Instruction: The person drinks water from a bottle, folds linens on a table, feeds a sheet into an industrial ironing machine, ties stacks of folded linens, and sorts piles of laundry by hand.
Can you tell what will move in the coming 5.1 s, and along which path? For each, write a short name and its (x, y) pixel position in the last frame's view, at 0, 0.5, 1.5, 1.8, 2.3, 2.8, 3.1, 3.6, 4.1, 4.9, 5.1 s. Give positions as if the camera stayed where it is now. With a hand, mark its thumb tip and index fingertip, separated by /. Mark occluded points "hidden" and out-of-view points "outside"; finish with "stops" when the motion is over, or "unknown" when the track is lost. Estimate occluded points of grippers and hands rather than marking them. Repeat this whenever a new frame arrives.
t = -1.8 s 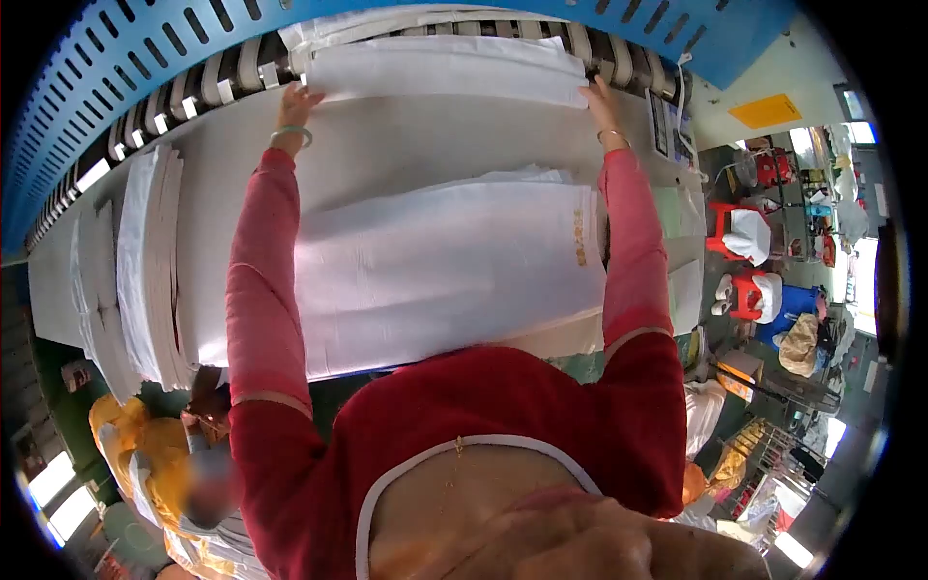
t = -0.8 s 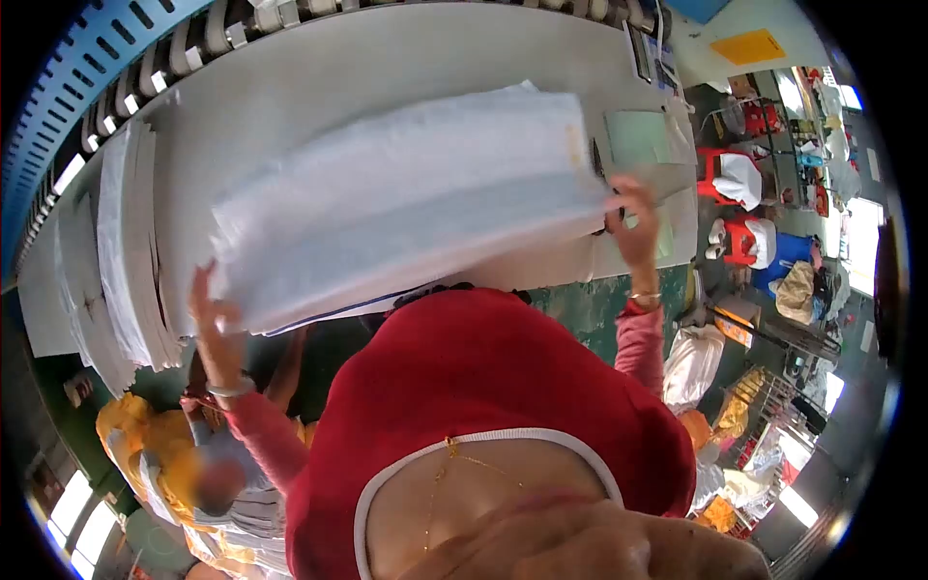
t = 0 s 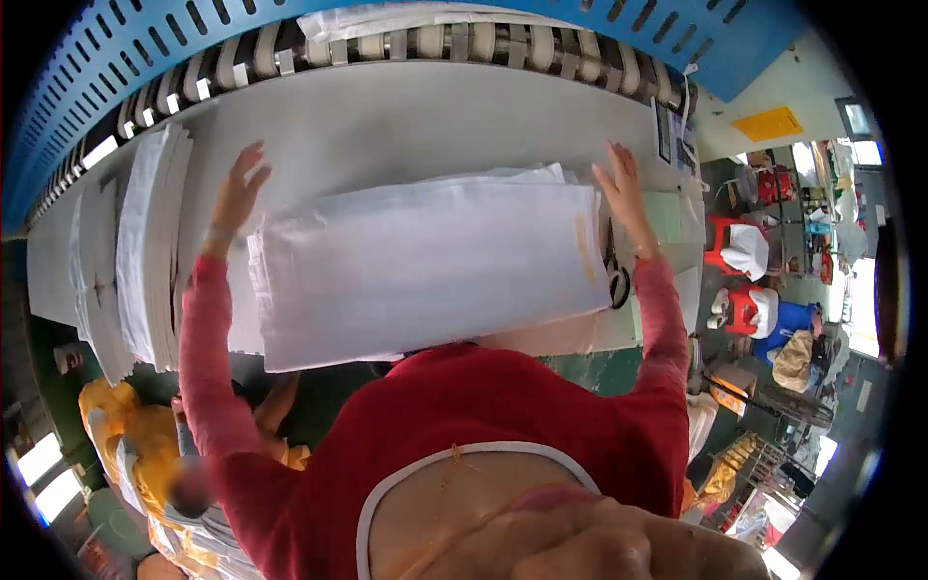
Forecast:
wrinkled white pillowcase with gold lettering: (435, 23) (422, 18) (418, 153) (435, 237) (449, 258) (437, 247) (324, 196) (235, 192) (228, 214) stops
plain white pillowcase: hidden hidden (440, 147) (440, 147) (440, 147) (440, 147) (440, 147) (443, 139) (496, 75) (437, 277) (436, 261)
left hand: (267, 170)/(260, 142) (336, 40)/(337, 43) (193, 176)/(193, 155) (217, 304)/(208, 271) (252, 294)/(252, 280) (282, 295)/(280, 260) (134, 269)/(123, 240) (213, 222)/(220, 214) (362, 162)/(358, 144) (250, 360)/(263, 346) (356, 309)/(359, 268)
right hand: (593, 169)/(608, 142) (537, 116)/(537, 99) (627, 104)/(624, 99) (638, 210)/(628, 202) (621, 231)/(614, 231) (602, 163)/(597, 157) (588, 41)/(567, 8) (563, 151)/(567, 161) (657, 67)/(655, 70) (606, 271)/(622, 253) (522, 272)/(522, 224)

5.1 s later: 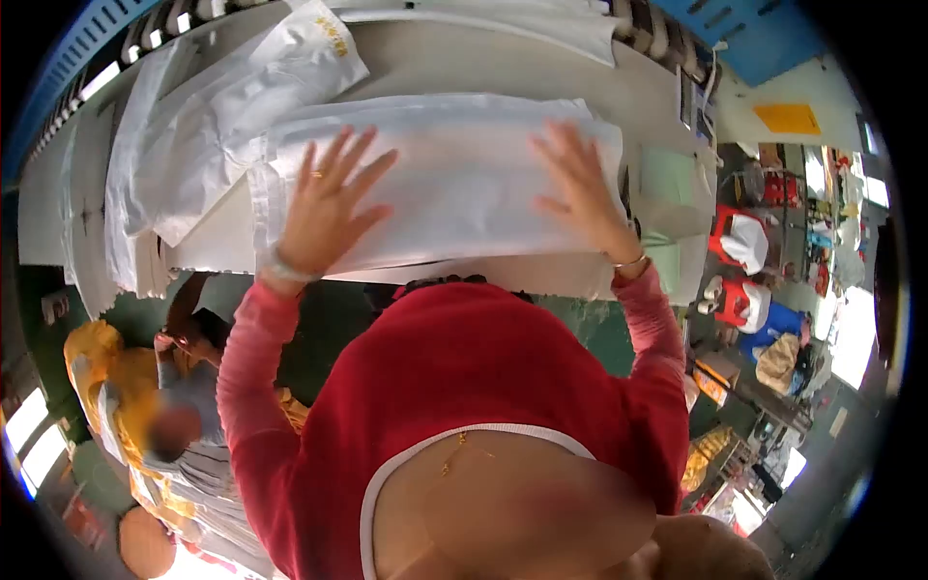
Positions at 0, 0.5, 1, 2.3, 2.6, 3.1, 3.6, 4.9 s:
white pillowcase with star logo: (486, 20) (486, 20) outside (433, 191) (433, 191) (433, 191) (433, 191) hidden
white pillowcase with star logo: outside outside outside outside outside outside (375, 70) (372, 187)
left hand: (368, 204)/(378, 156) (331, 41)/(339, 42) outside (250, 158)/(226, 128) (279, 13)/(277, 7) (290, 4)/outside (143, 167)/(153, 151) outside
right hand: (546, 190)/(553, 139) (634, 81)/(625, 80) (659, 67)/(659, 69) (620, 128)/(632, 106) (605, 17)/(604, 20) (600, 10)/(599, 13) (708, 149)/(702, 138) (593, 90)/(598, 57)

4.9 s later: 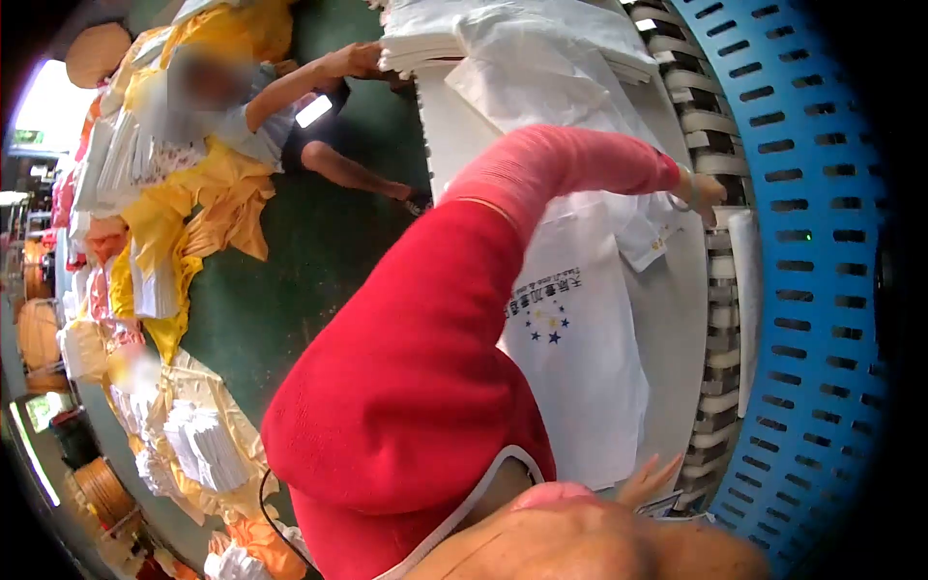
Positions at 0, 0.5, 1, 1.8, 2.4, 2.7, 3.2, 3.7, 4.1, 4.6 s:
white pillowcase with gold lettering: (745, 304) (747, 302) (732, 309) (644, 274) (638, 258) (638, 243) stops
left hand: (709, 229)/(718, 199) (734, 251)/(727, 221) (720, 254)/(715, 238) (645, 174)/(654, 167) (602, 140)/(614, 119) (487, 42)/(463, 26) (477, 55)/(460, 32) (477, 67)/(457, 34) stops
right hand: (657, 457)/(681, 452) (640, 478)/(657, 474) (643, 475)/(662, 470) (661, 369)/(678, 352) (649, 384)/(655, 373) stops

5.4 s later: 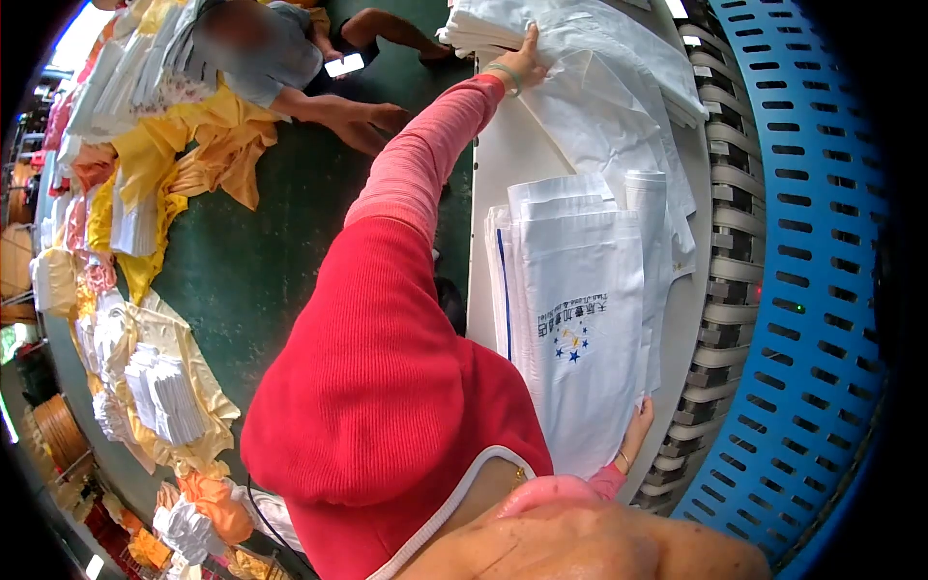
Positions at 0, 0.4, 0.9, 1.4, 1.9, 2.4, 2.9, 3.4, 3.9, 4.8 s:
wrinkled white pillowcase with gold lettering: (606, 123) (606, 123) (606, 123) (606, 123) (606, 123) (606, 123) (606, 123) (606, 123) (615, 138) outside
white pillowcase with gold lettering: (655, 278) (655, 278) (655, 278) (655, 278) (679, 333) (705, 391) (564, 368) (565, 363) (580, 349) (580, 349)
left hand: (545, 73)/(531, 28) (544, 72)/(528, 27) (544, 72)/(528, 27) (545, 71)/(531, 28) (663, 238)/(723, 236) (744, 247)/(756, 247) (536, 257)/(551, 275) (515, 246)/(531, 270) (578, 107)/(574, 121) outside
right hand: (634, 407)/(635, 398) (635, 407)/(636, 395) (632, 406)/(636, 395) (637, 413)/(640, 408) (692, 453)/(697, 450) (656, 551)/(668, 546) (537, 515)/(548, 506) (528, 528)/(541, 516) (512, 523)/(522, 513) outside

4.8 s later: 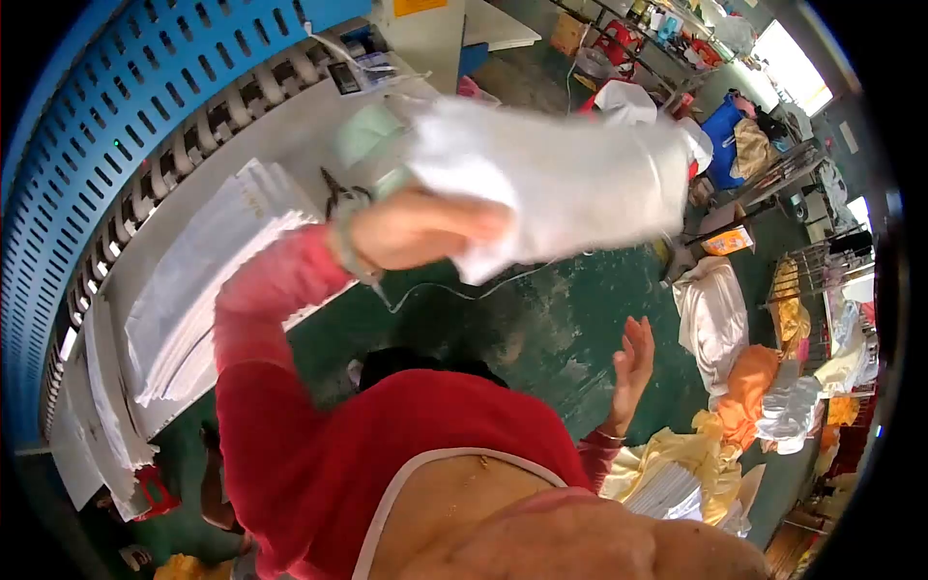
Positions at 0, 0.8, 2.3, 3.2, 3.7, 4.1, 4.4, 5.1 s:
wrinkled white pillowcase with gold lettering: (544, 181) (623, 150) (613, 62) (596, 25) outside outside outside outside
left hand: (461, 224)/(503, 215) (627, 93)/(633, 97) (619, 49)/(617, 35) outside outside outside outside outside
right hand: (617, 350)/(645, 320) (647, 179)/(641, 178) (616, 39)/(608, 37) outside outside outside outside outside

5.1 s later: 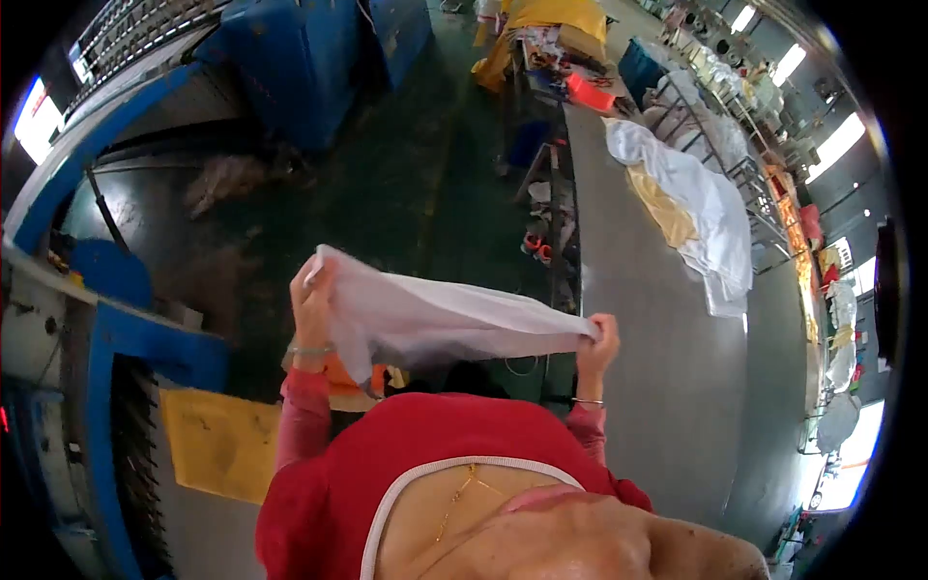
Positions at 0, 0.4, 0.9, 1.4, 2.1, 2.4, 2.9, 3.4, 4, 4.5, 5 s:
wrinkled white pillowcase with gold lettering: (450, 316) (471, 133) (447, 37) outside outside outside outside outside outside outside outside
left hand: (325, 262)/(340, 269) (404, 93)/(404, 104) (385, 26)/(388, 32) outside outside outside outside outside outside outside outside
right hand: (585, 328)/(593, 323) (576, 167)/(577, 161) (513, 39)/(514, 38) (517, 13)/(518, 12) outside outside outside outside outside outside outside

